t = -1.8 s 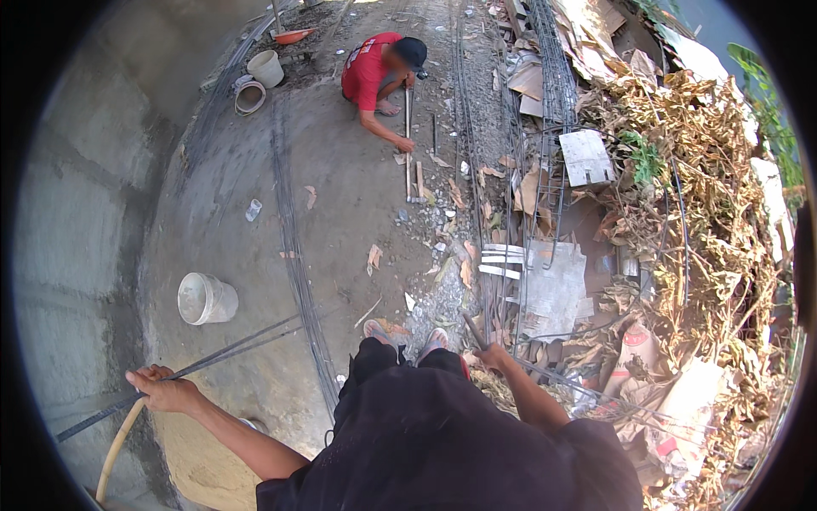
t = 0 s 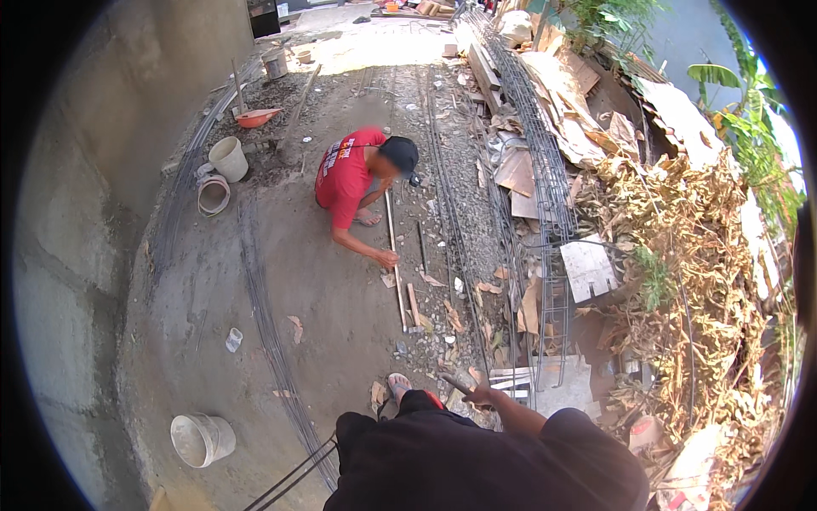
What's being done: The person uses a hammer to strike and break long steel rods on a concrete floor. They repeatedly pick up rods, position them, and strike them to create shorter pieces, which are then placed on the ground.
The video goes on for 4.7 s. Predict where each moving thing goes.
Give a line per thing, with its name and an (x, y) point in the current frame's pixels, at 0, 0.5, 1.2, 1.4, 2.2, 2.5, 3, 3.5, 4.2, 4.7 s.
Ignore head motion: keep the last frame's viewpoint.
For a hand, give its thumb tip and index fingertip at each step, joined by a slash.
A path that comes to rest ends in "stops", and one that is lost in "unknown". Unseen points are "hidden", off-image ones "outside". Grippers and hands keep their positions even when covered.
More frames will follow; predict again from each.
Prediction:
long folded steel rod: (291, 475) (217, 477) (177, 448) (177, 448) (231, 417) (224, 400) (167, 418) (132, 401) (137, 385) (137, 367)
rusty hammer-like rebar tool: (460, 386) (456, 342) (433, 387) (428, 397) (398, 352) (382, 310) (360, 300) (221, 285) (120, 355) (112, 338)
right hand: (461, 401)/(477, 408) (453, 358)/(466, 367) (437, 432)/(449, 436) (428, 412)/(441, 421) (400, 362)/(415, 363) (384, 322)/(400, 325) (368, 313)/(382, 313) (242, 303)/(245, 300) (130, 371)/(133, 364) (109, 349)/(120, 349)

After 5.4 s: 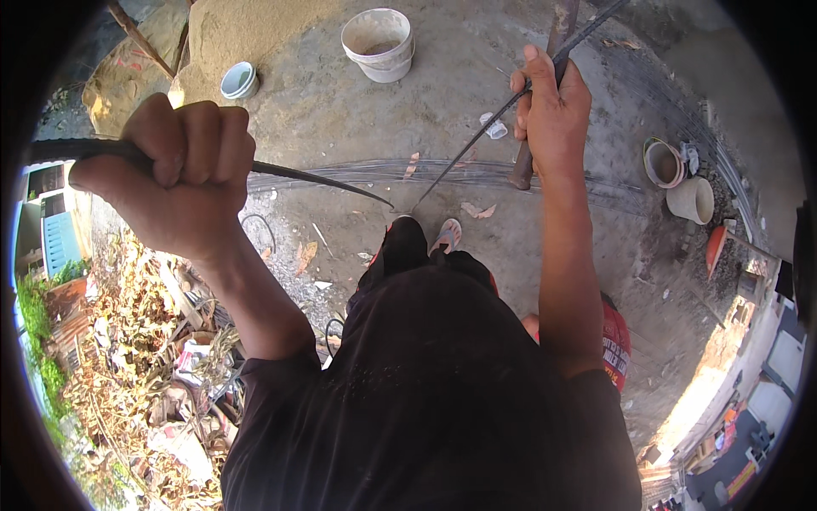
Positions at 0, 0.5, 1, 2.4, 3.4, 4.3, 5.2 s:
long folded steel rod: (281, 171) (315, 146) (446, 143) (198, 233) (238, 198) (282, 166) (386, 135)
rusty hammer-like rebar tool: (555, 64) (546, 61) (508, 67) (247, 188) (187, 158) (383, 194) (422, 354)
left hand: (64, 196)/(156, 176) (113, 55)/(231, 92) outside (126, 197)/(177, 192) (249, 188)/(273, 203) (267, 174)/(285, 198) (378, 146)/(370, 175)
right hand: (530, 51)/(525, 71) (532, 57)/(520, 80) (485, 46)/(475, 79) (214, 173)/(263, 173) (178, 198)/(217, 172) (342, 198)/(367, 186) (406, 358)/(402, 365)

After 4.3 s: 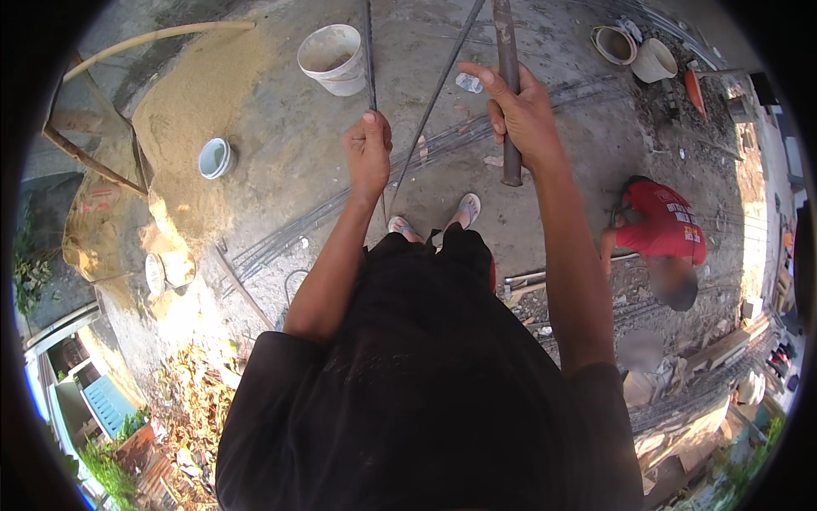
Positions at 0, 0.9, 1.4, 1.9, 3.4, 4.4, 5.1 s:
long folded steel rod: (373, 102) (457, 50) (548, 83) (577, 124) (454, 196) (447, 198) (452, 184)
rusty hammer-like rebar tool: (508, 64) (545, 285) (494, 344) (492, 325) (424, 250) (433, 245) (410, 240)
left hand: (363, 110)/(381, 143) (458, 57)/(453, 94) (547, 89)/(528, 112) (577, 130)/(552, 144) (523, 139)/(520, 143) (508, 156)/(499, 157) (508, 154)/(499, 153)
right hand: (481, 72)/(478, 77) (534, 297)/(532, 308) (484, 345)/(480, 356) (484, 336)/(477, 342) (420, 247)/(415, 252) (425, 243)/(423, 247) (406, 240)/(403, 244)

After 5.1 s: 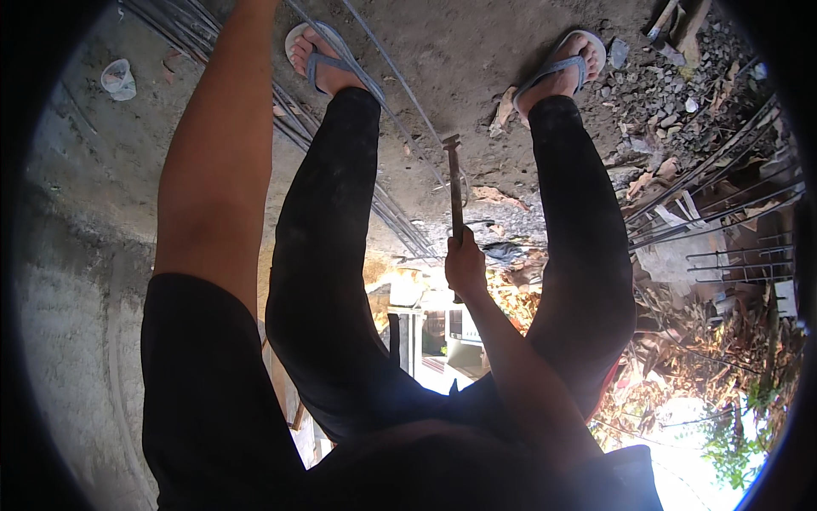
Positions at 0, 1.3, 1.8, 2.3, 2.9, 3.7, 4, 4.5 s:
long folded steel rod: (345, 64) (331, 63) (380, 69) (376, 79) (384, 82) (374, 83) (369, 77) (359, 84)
rusty hammer-like rebar tool: (457, 211) (454, 201) (471, 194) (462, 211) (466, 205) (464, 204) (463, 205) (458, 208)
right hand: (452, 239)/(458, 231) (452, 223)/(453, 237) (468, 230)/(476, 239) (459, 237)/(465, 246) (468, 237)/(474, 246) (467, 244)/(476, 234) (466, 247)/(473, 234) (464, 231)/(453, 228)

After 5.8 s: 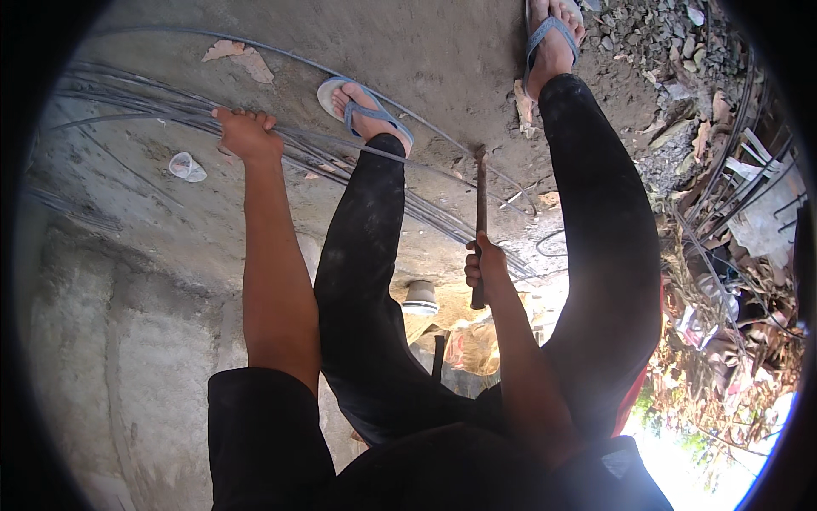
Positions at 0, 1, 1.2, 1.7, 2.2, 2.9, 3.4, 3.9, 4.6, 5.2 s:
long folded steel rod: (345, 143) (333, 181) (330, 207) (346, 236) (349, 209) (340, 224) (325, 222) (313, 183) (308, 202) (309, 212)
rusty hammer-like rebar tool: (481, 217) (487, 217) (483, 218) (475, 216) (489, 221) (475, 214) (475, 228) (474, 224) (473, 222) (466, 225)
left hand: (215, 111)/(239, 119) (181, 179)/(214, 183) (172, 214)/(210, 213) (171, 260)/(213, 258) (180, 224)/(221, 225) (176, 214)/(203, 252) (201, 217)/(222, 240) (204, 161)/(217, 182) (202, 190)/(213, 217) (187, 224)/(204, 248)
right hand: (481, 231)/(470, 248) (479, 224)/(463, 235) (473, 222)/(456, 234) (461, 217)/(445, 231) (479, 229)/(468, 243) (469, 224)/(455, 237) (475, 236)/(463, 253) (464, 231)/(455, 250) (458, 225)/(447, 243) (442, 226)/(431, 246)

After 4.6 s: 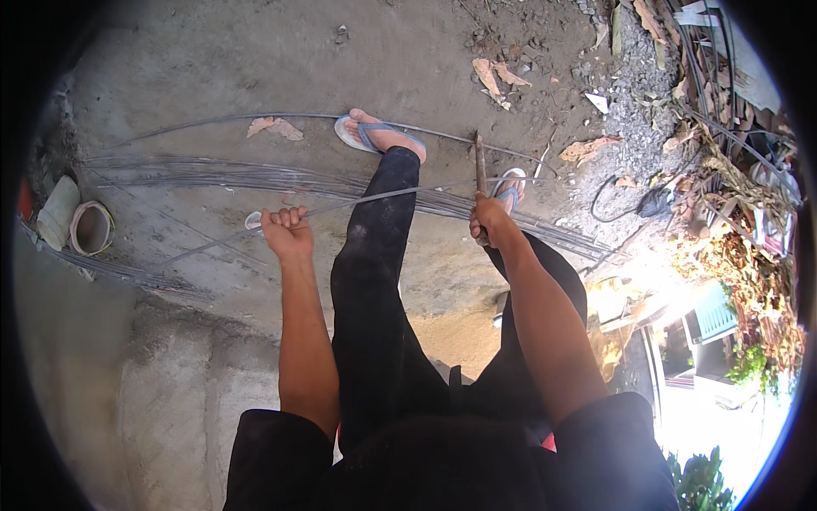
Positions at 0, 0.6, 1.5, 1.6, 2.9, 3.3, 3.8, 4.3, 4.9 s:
long folded steel rod: (345, 203) (353, 216) (406, 274) (409, 271) (363, 184) (366, 194) (374, 190) (372, 192) (391, 209)
rusty hammer-like rebar tool: (481, 181) (477, 187) (490, 175) (493, 175) (492, 195) (480, 197) (510, 117) (540, 64) (540, 64)
left hand: (266, 209)/(277, 224) (260, 236)/(273, 248) (307, 332)/(334, 356) (307, 332)/(335, 358) (318, 166)/(300, 156) (328, 193)/(310, 207) (331, 192)/(309, 214) (332, 196)/(311, 217) (341, 221)/(312, 247)
right hand: (477, 193)/(472, 211) (462, 198)/(459, 217) (481, 202)/(487, 207) (485, 201)/(489, 208) (482, 218)/(487, 232) (475, 209)/(470, 224) (504, 152)/(509, 163) (455, 169)/(466, 145) (433, 196)/(443, 197)

